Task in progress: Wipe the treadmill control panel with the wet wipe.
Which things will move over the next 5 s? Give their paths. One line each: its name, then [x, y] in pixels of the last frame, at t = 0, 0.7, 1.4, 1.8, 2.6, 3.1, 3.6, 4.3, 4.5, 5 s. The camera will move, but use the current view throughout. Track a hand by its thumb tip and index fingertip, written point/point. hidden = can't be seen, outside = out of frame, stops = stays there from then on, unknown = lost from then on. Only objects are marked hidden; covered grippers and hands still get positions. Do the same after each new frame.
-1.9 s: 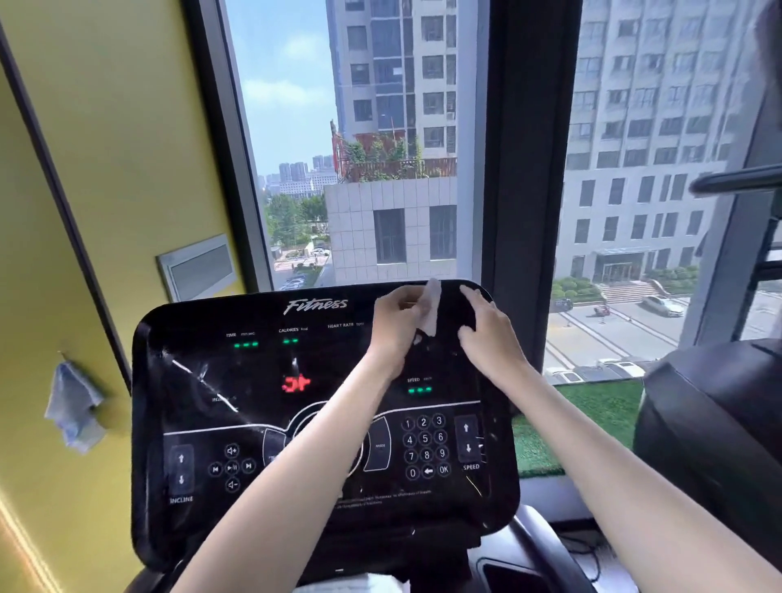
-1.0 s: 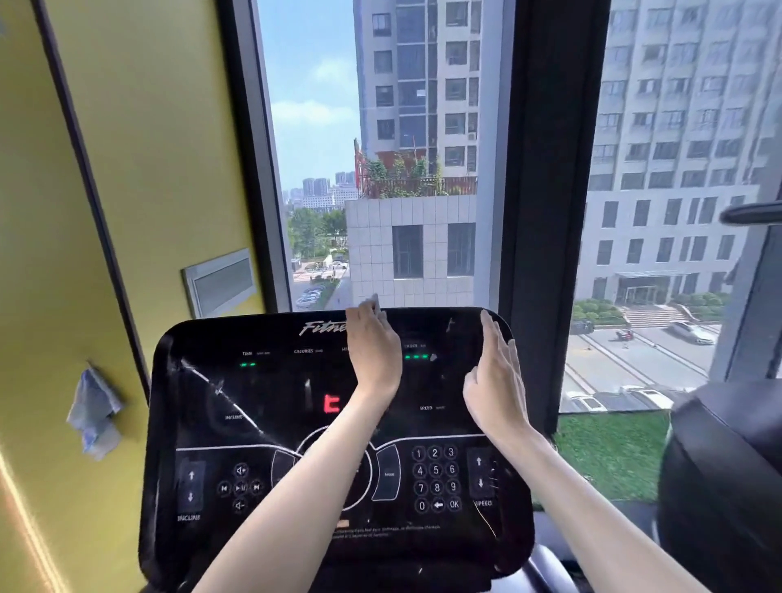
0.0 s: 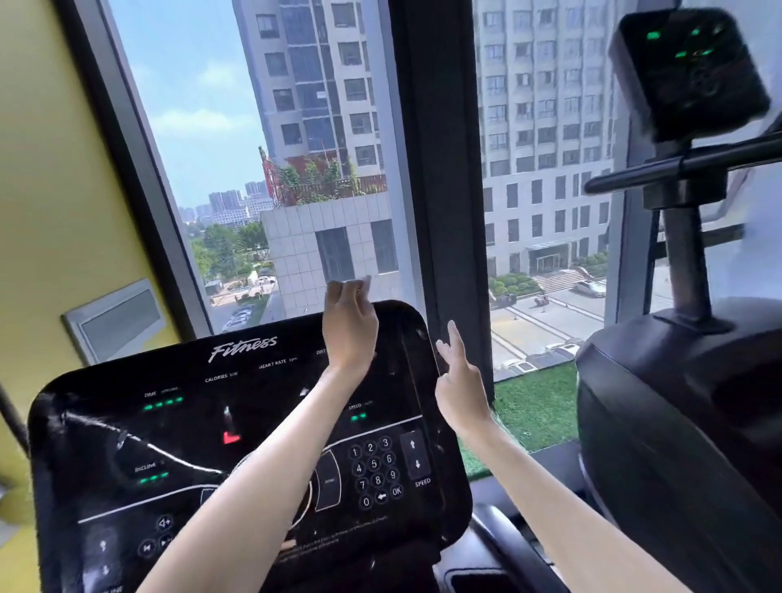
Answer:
white wet wipe: [364, 286] [427, 309] [428, 317] [440, 360] [455, 401] [452, 374] [425, 382] [398, 404] [405, 410] [401, 421]
left hand: [363, 287]/[365, 282] [412, 317]/[425, 308] [407, 327]/[429, 318] [418, 366]/[449, 357] [434, 400]/[461, 400] [445, 373]/[452, 362] [432, 395]/[423, 392] [397, 411]/[410, 406] [400, 439]/[390, 403] [393, 422]/[384, 385]
right hand: [449, 382]/[448, 317] [449, 415]/[432, 374] [444, 424]/[426, 373] [460, 487]/[444, 426] [460, 486]/[444, 474] [461, 402]/[456, 396] [425, 403]/[425, 404] [422, 413]/[415, 411] [431, 400]/[430, 403] [415, 417]/[423, 402]

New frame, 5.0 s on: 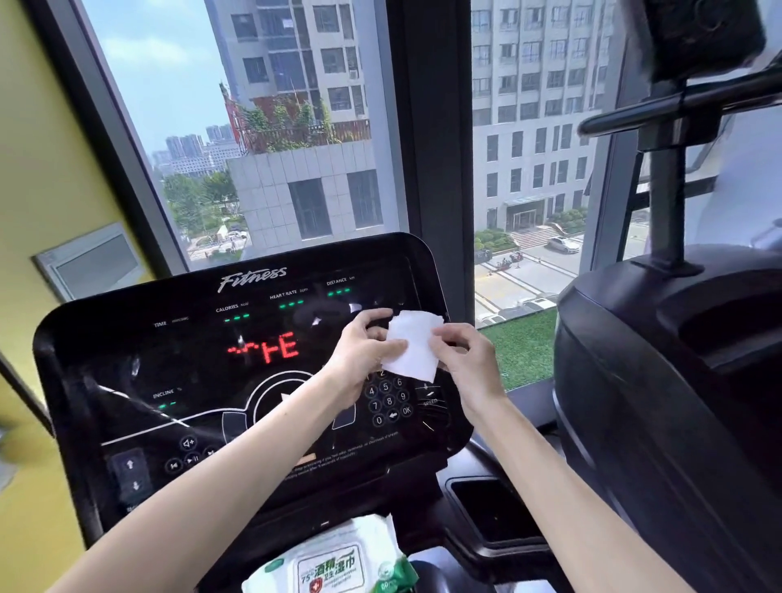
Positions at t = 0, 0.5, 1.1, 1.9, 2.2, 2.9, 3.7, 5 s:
white wet wipe: [414, 345] [417, 325] [410, 232] [445, 284] [480, 346] [463, 341] [472, 410] [458, 430]
left hand: [407, 345]/[396, 313] [430, 330]/[416, 310] [395, 238]/[403, 229] [423, 300]/[442, 284] [459, 346]/[478, 340] [441, 357]/[461, 342] [446, 422]/[471, 412] [437, 423]/[461, 435]
right hand: [428, 340]/[435, 327] [424, 327]/[425, 330] [449, 365]/[455, 328] [466, 399]/[460, 357] [472, 421]/[464, 377] [484, 456]/[463, 404] [495, 467]/[472, 455] [491, 461]/[479, 411]

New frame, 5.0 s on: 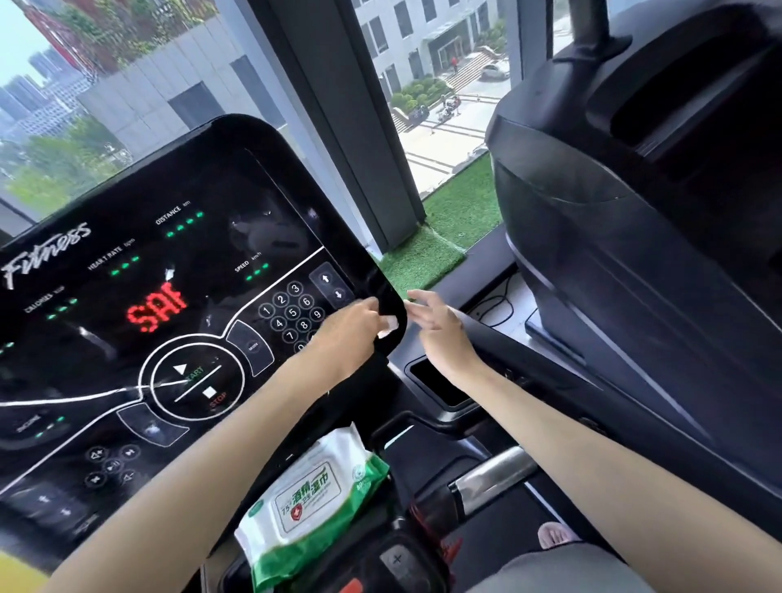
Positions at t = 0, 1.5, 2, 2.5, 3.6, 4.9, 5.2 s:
white wet wipe: [387, 325] [237, 451] [150, 524] outside [42, 519] [6, 383] [6, 393]
left hand: [362, 328]/[393, 328] [199, 483]/[240, 444] [112, 569]/[149, 530] outside [36, 532]/[46, 509] [15, 398]/[3, 379] [3, 430]/outside
right hand: [431, 340]/[406, 297] [286, 449]/[248, 439] [221, 512]/[176, 511] [212, 513]/[181, 513] [37, 503]/[40, 496] [131, 385]/[65, 360] [132, 389]/[73, 363]

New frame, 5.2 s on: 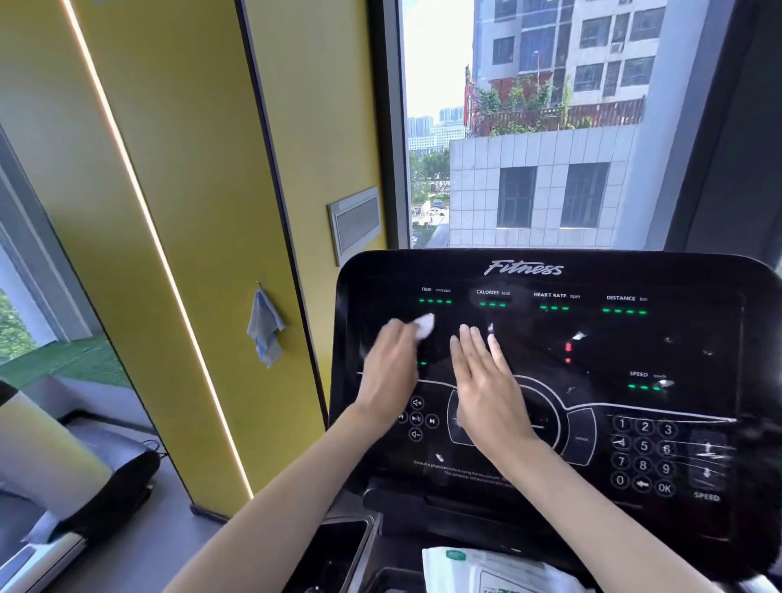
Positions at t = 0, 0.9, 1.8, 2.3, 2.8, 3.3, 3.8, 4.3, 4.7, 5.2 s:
white wet wipe: [423, 326] [362, 300] [364, 326] [365, 332] [459, 297] [455, 317] [400, 305] [378, 331] [389, 347] [484, 382]
left hand: [403, 345]/[418, 322] [360, 317]/[366, 305] [348, 367]/[363, 342] [348, 378]/[364, 336] [428, 337]/[452, 303] [422, 337]/[444, 306] [387, 332]/[394, 299] [375, 364]/[378, 330] [388, 373]/[388, 336] [457, 383]/[472, 385]
right hand: [479, 387]/[465, 340] [474, 379]/[464, 337] [480, 378]/[466, 339] [477, 407]/[464, 345] [517, 390]/[494, 330] [537, 409]/[518, 337] [544, 381]/[523, 337] [528, 390]/[520, 338] [533, 386]/[521, 337] [531, 383]/[521, 338]

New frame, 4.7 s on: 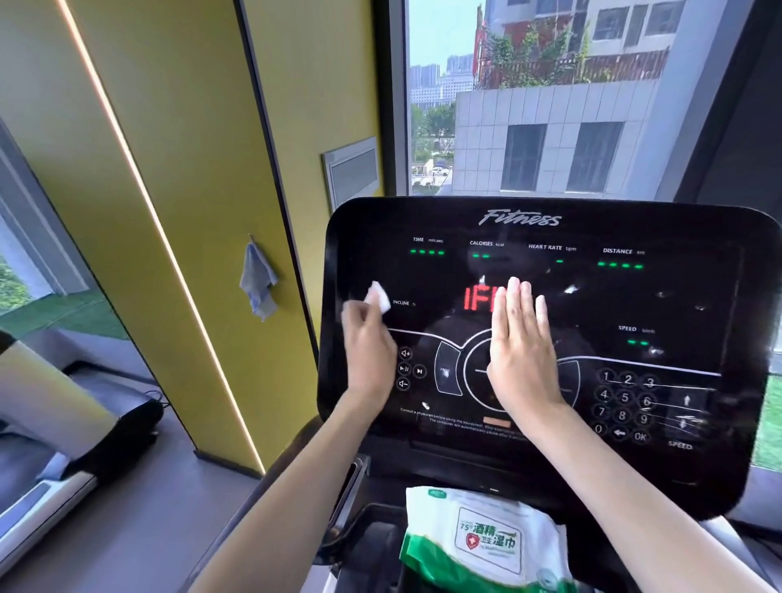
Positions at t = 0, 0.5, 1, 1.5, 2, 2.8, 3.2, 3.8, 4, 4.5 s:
white wet wipe: [379, 298] [473, 334] [449, 293] [452, 279] [491, 284] [510, 303] [517, 321] [458, 236] [558, 287] [535, 247]
left hand: [377, 324]/[378, 287] [446, 334]/[461, 337] [420, 292]/[439, 292] [428, 292]/[451, 285] [466, 295]/[486, 280] [479, 314]/[504, 294] [491, 329]/[513, 308] [452, 261]/[456, 236] [521, 300]/[551, 279] [487, 278]/[529, 247]
right hand: [521, 338]/[513, 290] [519, 335]/[513, 291] [520, 354]/[512, 291] [528, 358]/[510, 295] [531, 355]/[512, 293] [567, 374]/[558, 316] [571, 368]/[559, 314] [607, 381]/[600, 316] [603, 383]/[602, 320] [603, 388]/[600, 324]

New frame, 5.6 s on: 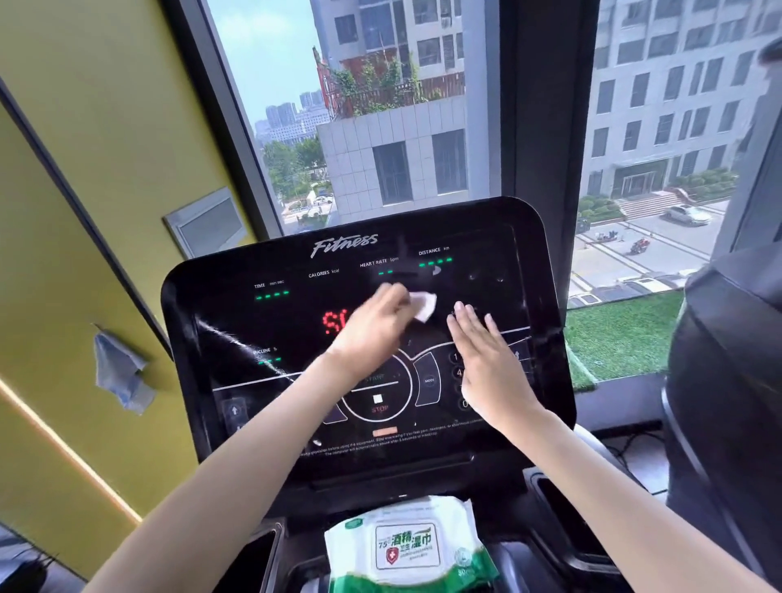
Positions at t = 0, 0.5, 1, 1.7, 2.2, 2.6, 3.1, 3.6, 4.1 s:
white wet wipe: [422, 306] [351, 270] [355, 274] [424, 329] [402, 269] [410, 281] [404, 243] [453, 256] [503, 294]
left hand: [387, 316]/[414, 303] [330, 294]/[348, 268] [340, 303]/[354, 274] [398, 342]/[420, 324] [385, 287]/[398, 272] [390, 301]/[409, 278] [391, 268]/[401, 242] [420, 281]/[446, 258] [462, 303]/[492, 293]
right hand: [476, 367]/[455, 317] [476, 369]/[454, 318] [477, 367]/[456, 318] [485, 360]/[459, 311] [510, 369]/[497, 316] [500, 378]/[490, 319] [506, 383]/[493, 323] stops

